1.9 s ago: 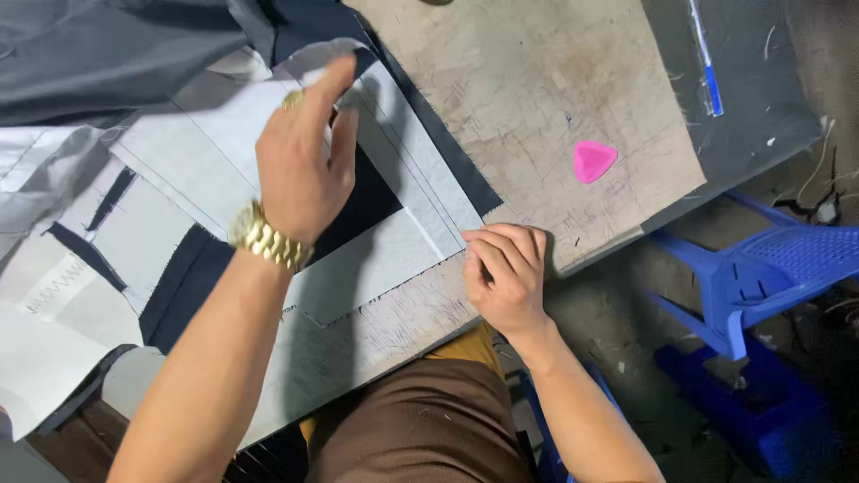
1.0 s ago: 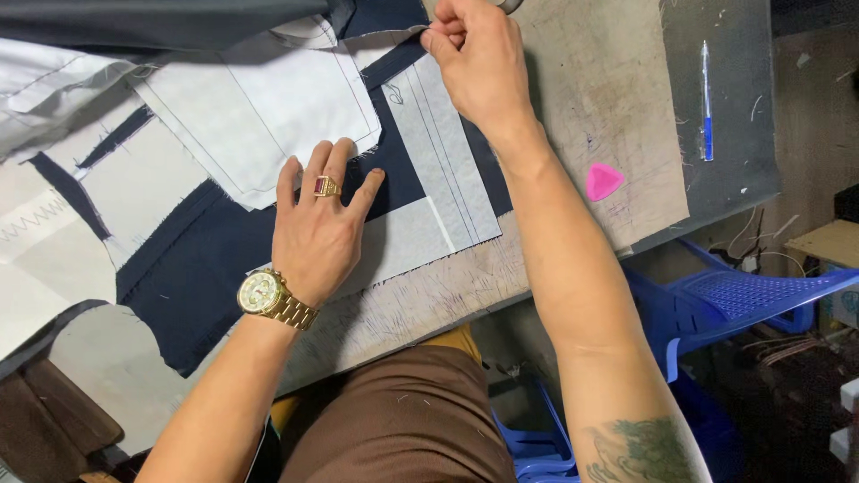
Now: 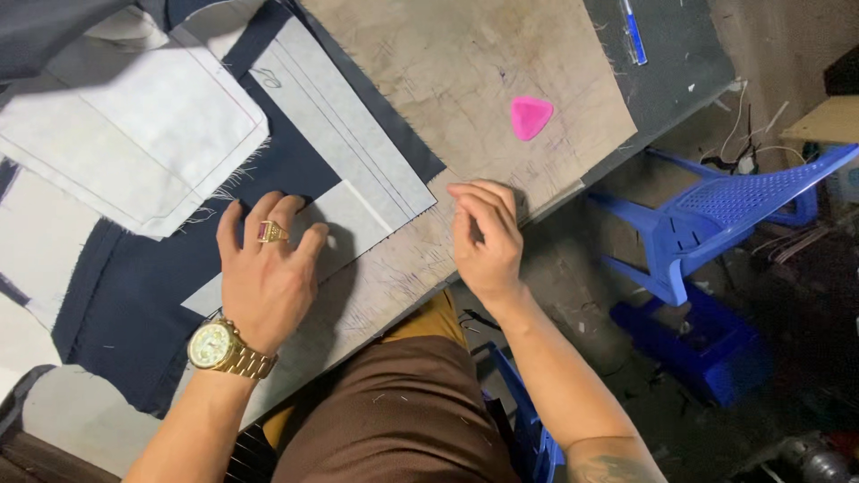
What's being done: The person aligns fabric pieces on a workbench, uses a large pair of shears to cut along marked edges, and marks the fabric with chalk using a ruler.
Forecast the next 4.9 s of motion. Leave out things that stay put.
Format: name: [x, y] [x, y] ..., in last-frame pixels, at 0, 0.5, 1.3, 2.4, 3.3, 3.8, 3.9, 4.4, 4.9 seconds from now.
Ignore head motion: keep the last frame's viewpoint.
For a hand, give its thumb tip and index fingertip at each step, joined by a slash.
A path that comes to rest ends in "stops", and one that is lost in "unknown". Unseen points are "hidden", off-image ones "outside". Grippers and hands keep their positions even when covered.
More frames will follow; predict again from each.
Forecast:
navy jacket panel with white interfacing: [201, 235] [196, 243] [139, 248] [194, 244] [166, 267] [132, 284] [137, 280] [142, 272] [128, 287]
left hand: [309, 239]/[320, 232] [307, 221]/[321, 215] [242, 184]/[247, 153] [122, 188]/[149, 168] [92, 347]/[101, 337] [71, 402]/[81, 392] [60, 409]/[68, 399] [97, 409]/[98, 397] [26, 331]/[25, 322]
right hand: [459, 202]/[448, 197] [462, 208]/[447, 215] [406, 236]/[402, 236] [402, 233]/[397, 229] [228, 310]/[223, 312] [191, 340]/[183, 340] [198, 337]/[188, 339] [200, 357]/[197, 346] [172, 329]/[204, 320]

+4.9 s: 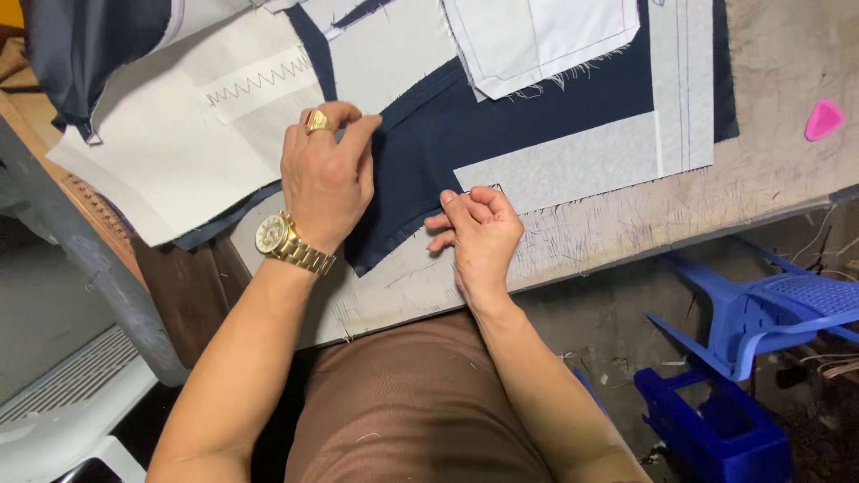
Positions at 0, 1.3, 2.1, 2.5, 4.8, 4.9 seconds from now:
navy jacket panel with white interfacing: [450, 134] [462, 130] [516, 124] [496, 131] stops
left hand: [361, 135]/[376, 125] [401, 187]/[419, 175] [468, 150]/[494, 139] [475, 121]/[489, 118] unknown
right hand: [447, 192]/[468, 198] [549, 190]/[542, 187] [553, 196]/[550, 194] [564, 201]/[561, 202] [546, 182]/[555, 184] [548, 184]/[557, 186]

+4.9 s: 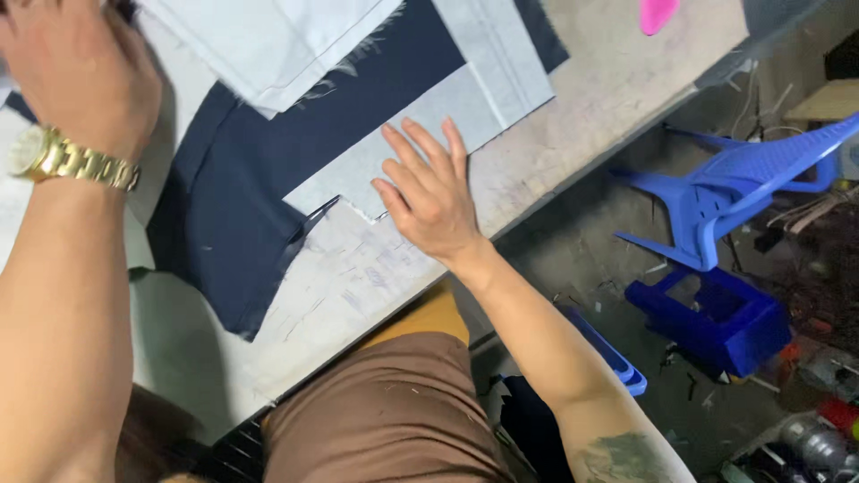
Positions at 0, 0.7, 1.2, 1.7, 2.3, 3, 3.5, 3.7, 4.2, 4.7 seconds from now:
brown rectangular weight block: [150, 423] [150, 423] hidden hidden hidden [53, 433] [162, 61] outside [163, 14] [163, 14]
navy jacket panel with white interfacing: [262, 148] [262, 148] [262, 148] [262, 148] [229, 155] hidden hidden hidden [246, 159] [246, 159]
left hand: [111, 25]/[100, 1] [118, 56]/[131, 28] [106, 76]/[97, 72] [137, 124]/[139, 109] [77, 55]/[80, 1] [111, 410]/[30, 459] [226, 120]/[142, 78] [245, 36]/outside [107, 210]/[111, 195] [118, 347]/[119, 336]
right hand: [376, 175]/[386, 174] [379, 170]/[388, 166] [370, 171]/[383, 168] [359, 177]/[376, 164] [322, 164]/[324, 155] unknown

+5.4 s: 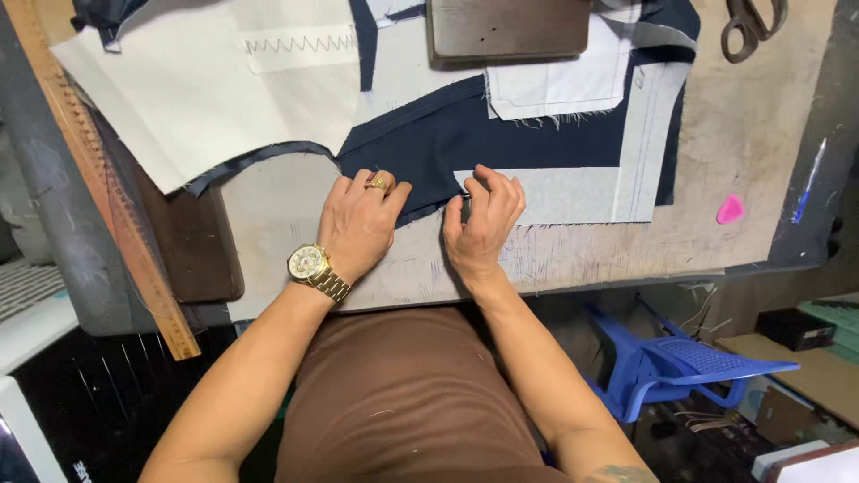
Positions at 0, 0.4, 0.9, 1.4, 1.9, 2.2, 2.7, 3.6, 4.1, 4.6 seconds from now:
large metal tailor's shears: [745, 19] [745, 19] [745, 19] outside [727, 18] [632, 182] [423, 214] [439, 159] [457, 168] [446, 152]
left hand: [393, 196]/[407, 189] [421, 187]/[438, 177] [394, 208]/[409, 191] [412, 324]/[411, 306] [357, 353]/[352, 334] [284, 320]/[286, 301] [271, 251]/[285, 243] [331, 205]/[343, 216] [298, 209]/[320, 206] [317, 225]/[339, 225]
right hand: [461, 193]/[464, 186] [495, 199]/[489, 189] [615, 160]/[617, 146] [746, 32]/[735, 11] [709, 80]/[735, 40] [612, 231]/[605, 214] [405, 261]/[426, 243] [421, 210]/[446, 188] [413, 210]/[442, 193] [420, 202]/[442, 182]

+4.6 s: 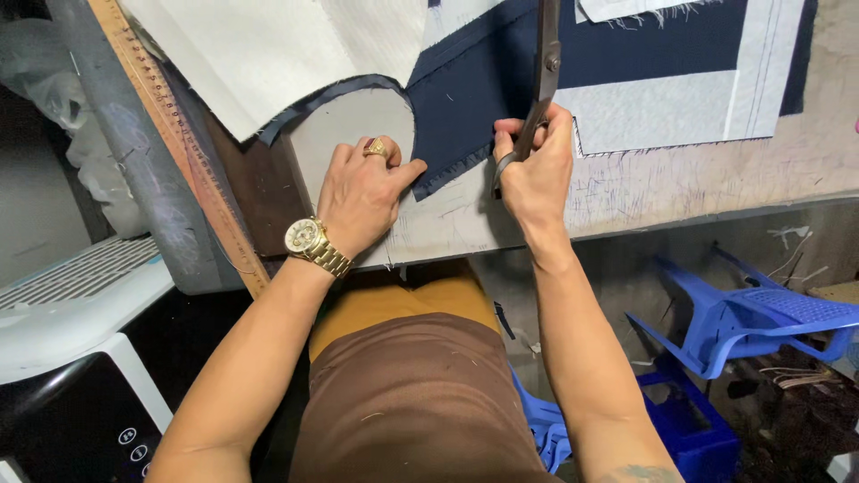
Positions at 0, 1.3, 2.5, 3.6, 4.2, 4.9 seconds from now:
large metal tailor's shears: [549, 60] [175, 242] outside outside [399, 244] [400, 312]
navy jacket panel with white interfacing: [523, 60] [499, 79] stops
black and white air cooler: [81, 376] [81, 376] outside [310, 391] stops
left hand: [397, 170]/[418, 169] outside outside unknown
right hand: [504, 136]/[530, 109] [243, 291]/[247, 252] outside/[27, 363] [77, 436]/[87, 382] [364, 277]/[375, 255] [356, 330]/[363, 313]

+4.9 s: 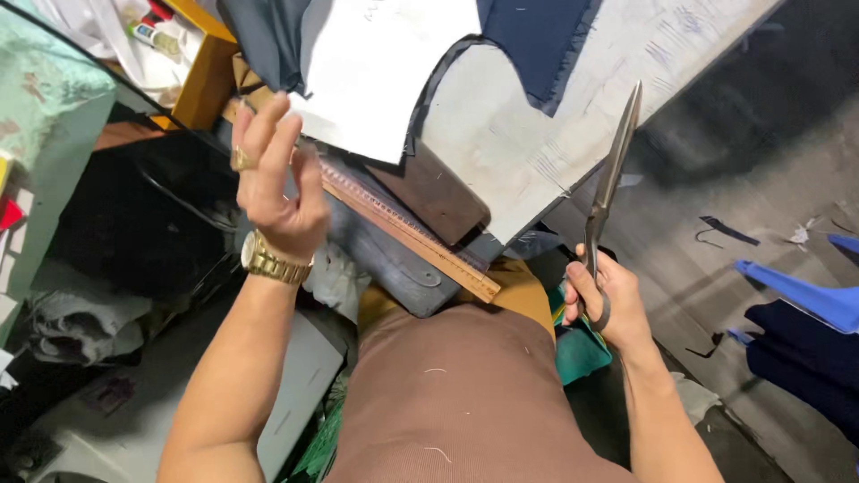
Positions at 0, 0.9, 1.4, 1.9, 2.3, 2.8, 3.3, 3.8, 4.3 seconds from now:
large metal tailor's shears: [599, 212] [515, 225] [506, 223] [510, 197] [505, 197] [508, 193] stops
left hand: [316, 150]/[308, 123] [506, 55]/[522, 56] [524, 38]/[537, 45] [541, 72]/[548, 61] [531, 67]/[537, 73] [531, 66]/[537, 73] [538, 66]/[541, 73] stops
right hand: [568, 266]/[564, 253] [495, 269]/[487, 272] [489, 263]/[479, 271] [487, 233]/[478, 241] [472, 231]/[470, 236] [472, 223]/[470, 232] [478, 221]/[477, 230] stops

